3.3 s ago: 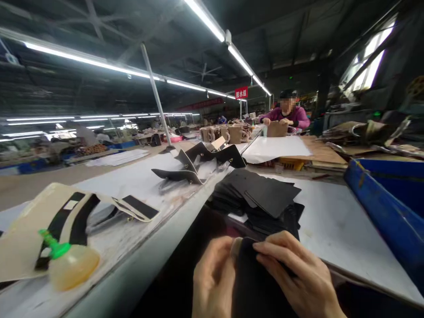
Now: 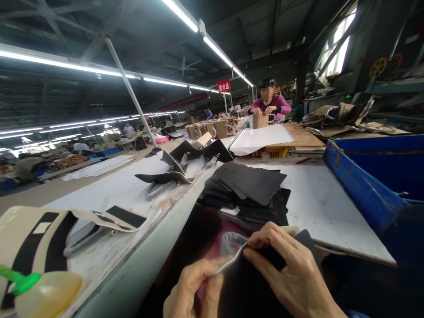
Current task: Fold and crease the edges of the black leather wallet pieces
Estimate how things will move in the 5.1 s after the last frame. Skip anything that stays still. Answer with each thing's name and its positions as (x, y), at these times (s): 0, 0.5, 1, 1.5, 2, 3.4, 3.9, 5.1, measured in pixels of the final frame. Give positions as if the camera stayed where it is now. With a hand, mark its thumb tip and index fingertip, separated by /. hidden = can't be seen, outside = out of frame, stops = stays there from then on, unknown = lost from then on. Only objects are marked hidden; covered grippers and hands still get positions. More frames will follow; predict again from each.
black leather panel with gold clasp: (250, 283) (244, 280) (232, 274) (241, 260) (244, 263) (249, 253) (260, 259) (278, 272)
right hand: (248, 242)/(251, 247) (253, 233)/(250, 235) (245, 232)/(238, 238) (250, 237)/(246, 236) (259, 229)/(253, 225) (272, 221)/(274, 230) (278, 220)/(284, 230) (273, 236)/(281, 255)

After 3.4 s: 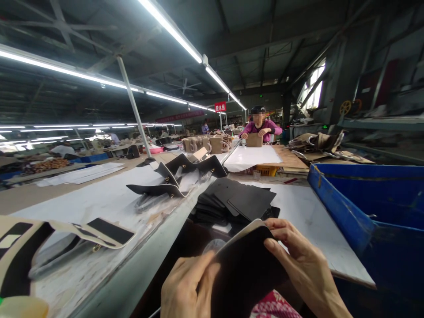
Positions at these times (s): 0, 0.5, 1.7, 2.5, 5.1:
black leather panel with gold clasp: (244, 269) (254, 274) (270, 284) (206, 280) (213, 269)
left hand: (211, 263)/(216, 252) (222, 265)/(232, 247) (251, 252)/(259, 247) (182, 248)/(195, 272) (196, 248)/(200, 240)
right hand: (265, 237)/(266, 246) (270, 236)/(275, 246) (266, 249)/(273, 269) (217, 271)/(224, 265) (240, 214)/(243, 205)

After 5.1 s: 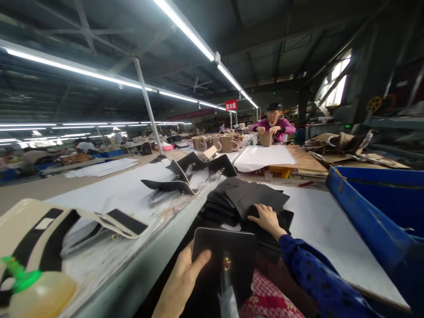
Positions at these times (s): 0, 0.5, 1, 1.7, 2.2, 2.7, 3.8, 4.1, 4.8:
black leather panel with gold clasp: (224, 268) (228, 273) (230, 272) (235, 272) (232, 270) (218, 269) (215, 282) (217, 282) (221, 279)
plain black leather sheet: (260, 198) (260, 198) (260, 198) (260, 198) (260, 198) (296, 187) (236, 284) (238, 285) (241, 282)
left hand: (207, 245)/(211, 238) (217, 250)/(215, 240) (217, 251)/(216, 238) (222, 251)/(222, 243) (221, 252)/(219, 243) (206, 246)/(208, 246) (219, 259)/(226, 245) (219, 260)/(226, 245) (219, 260)/(223, 245)
right hand: (250, 215)/(253, 205) (252, 214)/(252, 207) (246, 213)/(249, 208) (246, 210)/(250, 206) (240, 212)/(244, 209) (308, 172)/(307, 169) (224, 254)/(220, 242) (227, 250)/(217, 235) (230, 239)/(223, 226)

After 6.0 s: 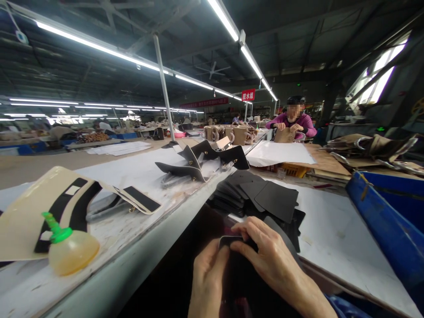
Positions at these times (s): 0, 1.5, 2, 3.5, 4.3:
black leather panel with gold clasp: (229, 265) (220, 264) (220, 263) (214, 249) (224, 263)
plain black leather sheet: (250, 278) (241, 265) (243, 272) (272, 190) (265, 205)
left hand: (229, 239)/(236, 237) (216, 236)/(222, 233) (219, 236)/(225, 235) (198, 229)/(201, 229) (208, 236)/(210, 251)
right hand: (238, 237)/(236, 231) (233, 234)/(230, 223) (230, 239)/(227, 227) (278, 157)/(280, 154) (228, 250)/(221, 249)

